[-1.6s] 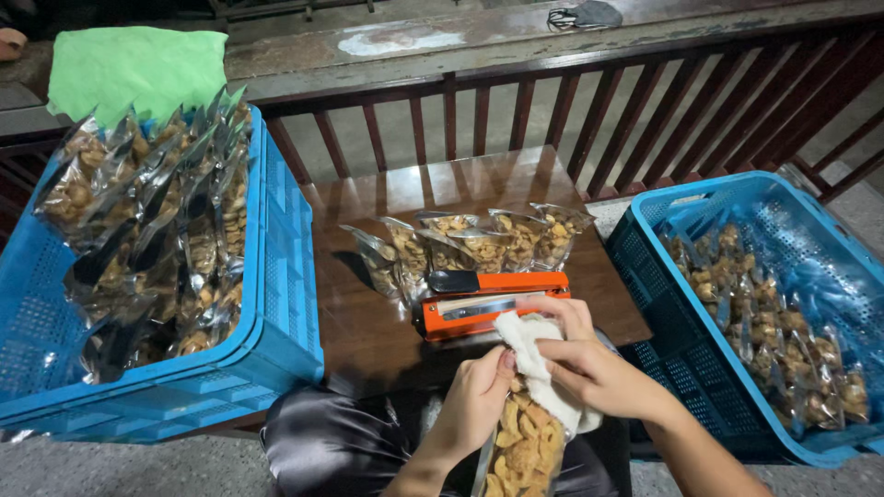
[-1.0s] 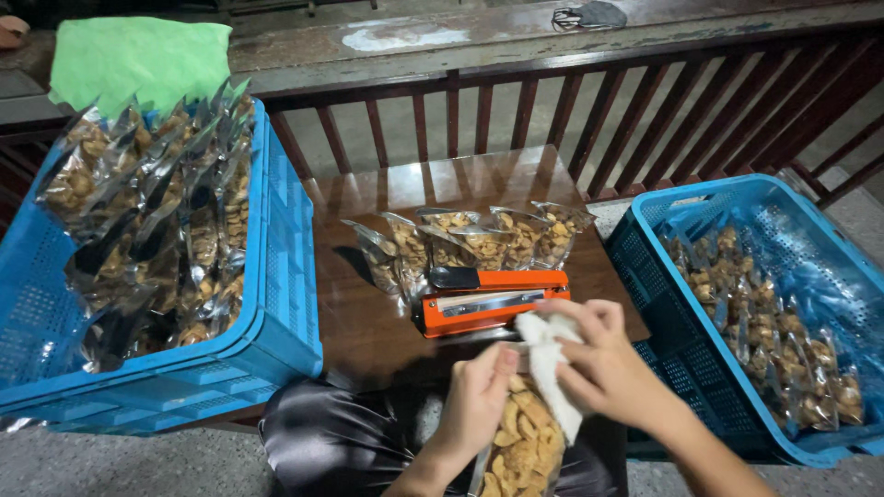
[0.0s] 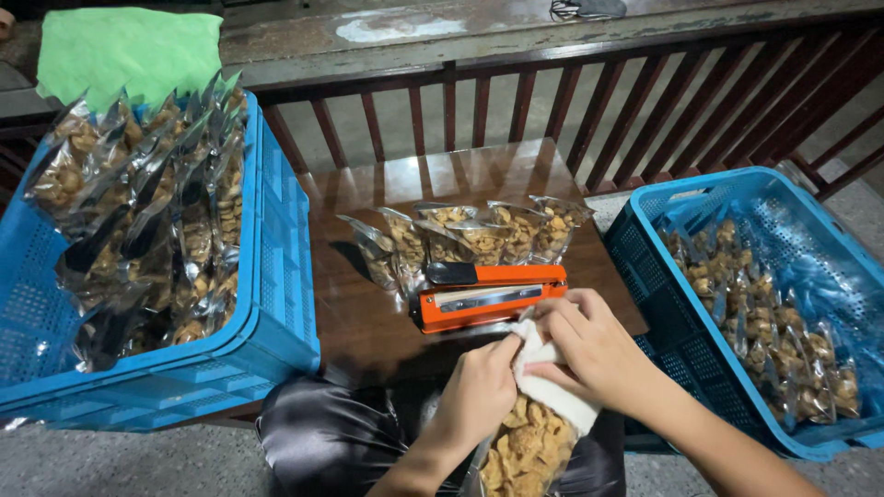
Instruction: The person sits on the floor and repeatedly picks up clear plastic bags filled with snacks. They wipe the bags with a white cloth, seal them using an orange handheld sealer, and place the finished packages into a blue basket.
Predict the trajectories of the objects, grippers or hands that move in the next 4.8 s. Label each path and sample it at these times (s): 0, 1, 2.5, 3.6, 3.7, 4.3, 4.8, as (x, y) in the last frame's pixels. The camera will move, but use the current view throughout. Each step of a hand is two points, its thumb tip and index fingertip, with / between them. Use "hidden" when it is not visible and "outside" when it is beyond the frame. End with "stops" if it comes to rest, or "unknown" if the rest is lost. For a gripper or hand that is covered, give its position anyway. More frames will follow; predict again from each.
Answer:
white cloth: (550, 376) (618, 332) (485, 300) (553, 335) (546, 340) (492, 300) (547, 329)
clear snack bag with silver back: (525, 435) (512, 400) (471, 281) (473, 260) (485, 265) (481, 285) (448, 279)
left hand: (508, 358)/(522, 343) (483, 311)/(485, 310) (440, 295)/(492, 264) (421, 266)/(434, 239) (447, 248)/(444, 235) (468, 300)/(485, 268) (372, 284)/(401, 241)
right hand: (533, 372)/(548, 332) (643, 346)/(654, 266) (473, 322)/(493, 265) (542, 327)/(535, 305) (541, 344)/(550, 312) (485, 317)/(512, 256) (555, 340)/(536, 330)

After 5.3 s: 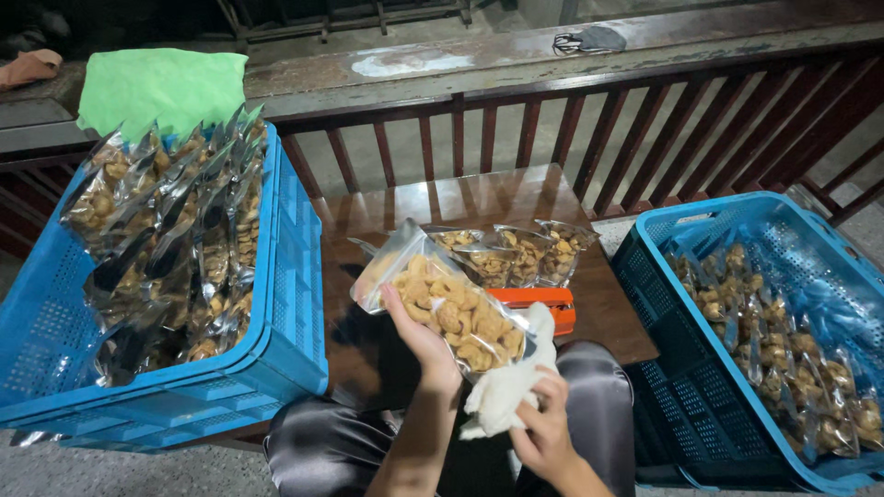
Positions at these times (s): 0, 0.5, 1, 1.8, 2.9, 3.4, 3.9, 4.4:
white cloth: (511, 380) (538, 318) (571, 337) (461, 368) (535, 326) (550, 346) (575, 393) (606, 388)
clear snack bag with silver back: (445, 301) (420, 259) (370, 197) (394, 225) stops
clear snack bag with silver back: (122, 280) (122, 280) (122, 280) (122, 280) (113, 277) (275, 267) (494, 412) (505, 429)
left hand: (383, 293)/(413, 260) (375, 220)/(380, 207) (356, 178)/(369, 163) (458, 283)/(466, 269) (136, 269)/(137, 257) (235, 250)/(234, 256) (484, 337)/(487, 335) (514, 362)/(503, 359)
right hand: (514, 420)/(512, 401) (550, 329)/(557, 303) (617, 341)/(597, 334) (492, 333)/(478, 314) (567, 290)/(552, 277) (538, 278)/(535, 258) (538, 371)/(528, 346) (568, 377)/(567, 339)

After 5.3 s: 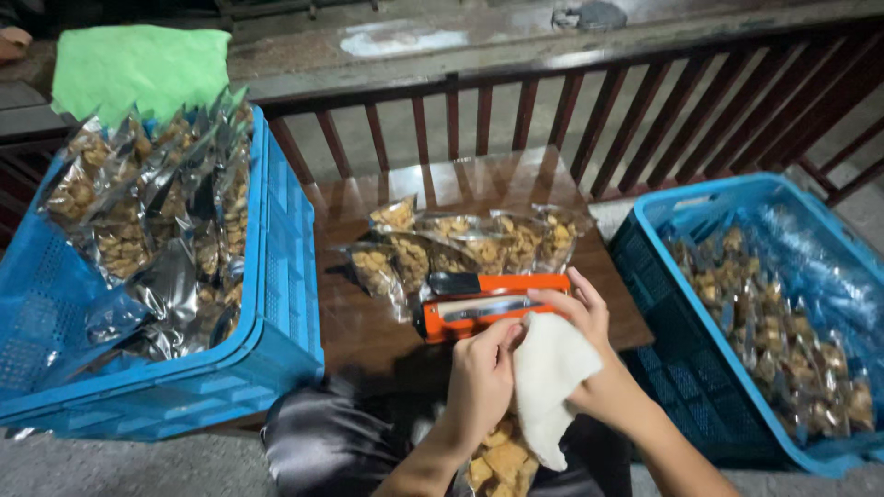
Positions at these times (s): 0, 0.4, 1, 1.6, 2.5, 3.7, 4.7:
white cloth: (550, 378) (570, 367) (546, 336) (568, 338) (543, 394) (536, 345) (498, 394)
clear snack bag with silver back: (500, 445) (497, 406) (491, 410) (484, 387) (495, 352) (496, 281) (504, 288)
left hand: (517, 326)/(522, 324) (502, 309)/(507, 308) (501, 323)/(513, 311) (480, 295)/(483, 293) (450, 248)/(459, 240) (494, 323)/(497, 297) (453, 283)/(508, 265)
right hand: (534, 370)/(532, 323) (564, 353)/(561, 321) (548, 350)/(537, 303) (555, 349)/(549, 313) (511, 360)/(529, 324) (487, 320)/(501, 285) (510, 383)/(498, 335)

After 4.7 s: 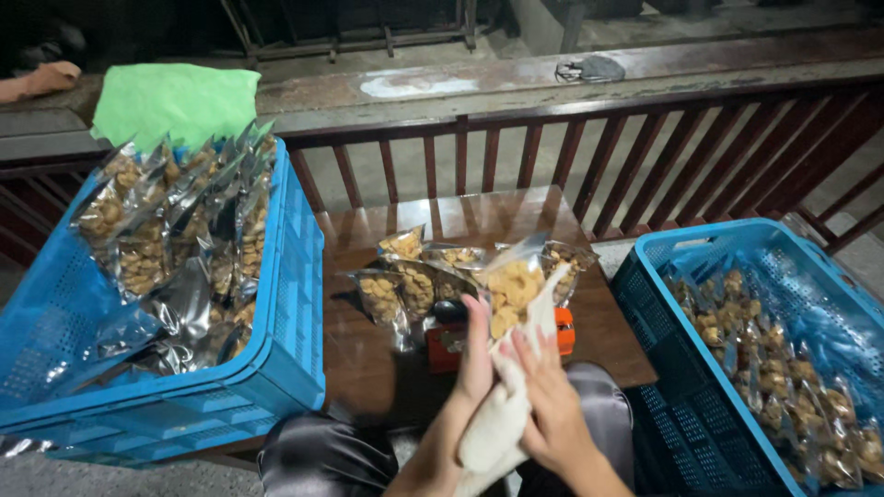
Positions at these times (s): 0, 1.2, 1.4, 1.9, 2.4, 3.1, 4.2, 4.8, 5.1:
white cloth: (504, 407) (556, 357) (571, 325) (511, 255) (507, 266) (499, 265) (466, 325) (415, 328) (431, 327)
clear snack bag with silver back: (511, 304) (493, 284) (485, 265) (458, 215) (447, 240) (420, 234) stops
clear snack bag with silver back: (181, 304) (181, 304) (181, 304) (181, 304) (181, 304) (181, 304) (181, 304) (181, 304) (132, 297)
left hand: (461, 298)/(514, 283) (465, 251)/(480, 234) (481, 230)/(498, 208) (428, 200)/(441, 183) (425, 237)/(430, 229) (413, 248)/(409, 230) (408, 236)/(405, 227) (190, 322)/(178, 309) (111, 295)/(107, 270)
right hand: (515, 397)/(505, 349) (604, 287)/(584, 282) (536, 236)/(532, 207) (495, 205)/(484, 194) (471, 235)/(471, 233) (479, 240)/(483, 236) (531, 279)/(492, 272) (440, 284)/(408, 277) (442, 280)/(418, 271)

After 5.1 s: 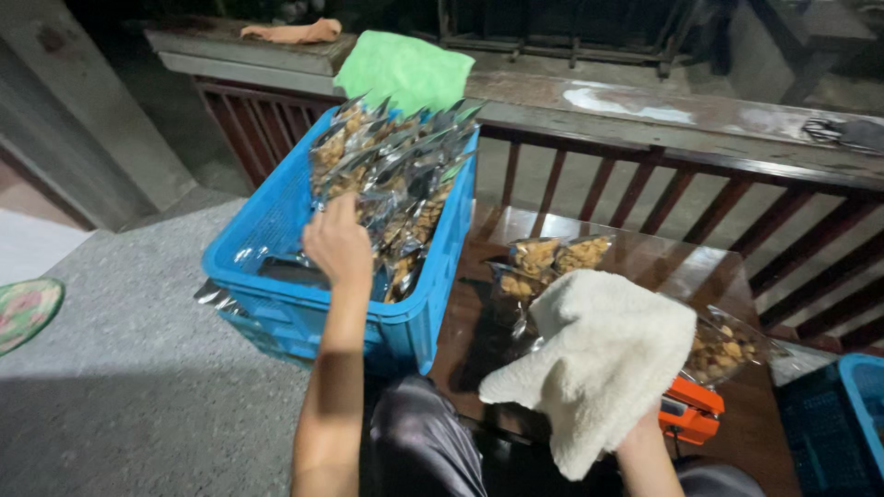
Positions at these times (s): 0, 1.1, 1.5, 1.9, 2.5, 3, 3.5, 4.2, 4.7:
white cloth: (605, 362) outside (785, 459) outside outside outside outside outside outside
clear snack bag with silver back: (356, 221) (691, 481) (681, 474) outside outside outside outside outside outside
left hand: (347, 214)/(352, 192) (734, 455)/(744, 457) (728, 392)/(749, 372) (668, 411)/(684, 432) (706, 469)/(706, 467) (686, 487)/(699, 470) (699, 467)/(718, 491) (700, 453)/(709, 468) (681, 434)/(677, 434)
right hand: (643, 321)/(607, 298) (765, 427)/(763, 396) (740, 465)/(737, 438) outside/(756, 483) outside outside outside outside/(736, 494) outside

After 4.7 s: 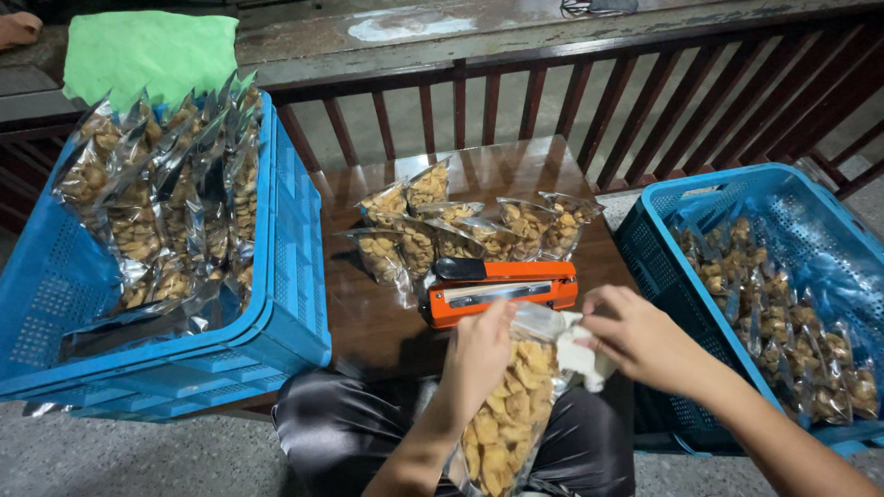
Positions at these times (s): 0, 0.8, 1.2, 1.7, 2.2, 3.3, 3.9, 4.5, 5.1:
white cloth: (583, 352) (558, 367) (566, 360) (554, 347) (518, 312) (508, 319) (490, 300) (498, 299) (587, 304)
clear snack bag with silver back: (507, 403) (497, 385) (496, 371) (520, 327) (500, 302) (439, 256) (506, 235) (487, 258) (513, 230)
left hand: (509, 308)/(510, 310) (519, 302)/(524, 298) (497, 281)/(503, 277) (484, 222)/(491, 226) (481, 264)/(494, 235) (424, 270)/(444, 261) (448, 245)/(465, 220) (477, 296)/(464, 266) (486, 202)/(485, 183)
right hand: (581, 344)/(583, 331) (534, 323)/(535, 306) (564, 322)/(562, 306) (542, 332)/(544, 305) (529, 377)/(519, 315) (481, 363)/(533, 298) (492, 389)/(482, 348) (496, 291)/(520, 243) (589, 233)/(591, 224)

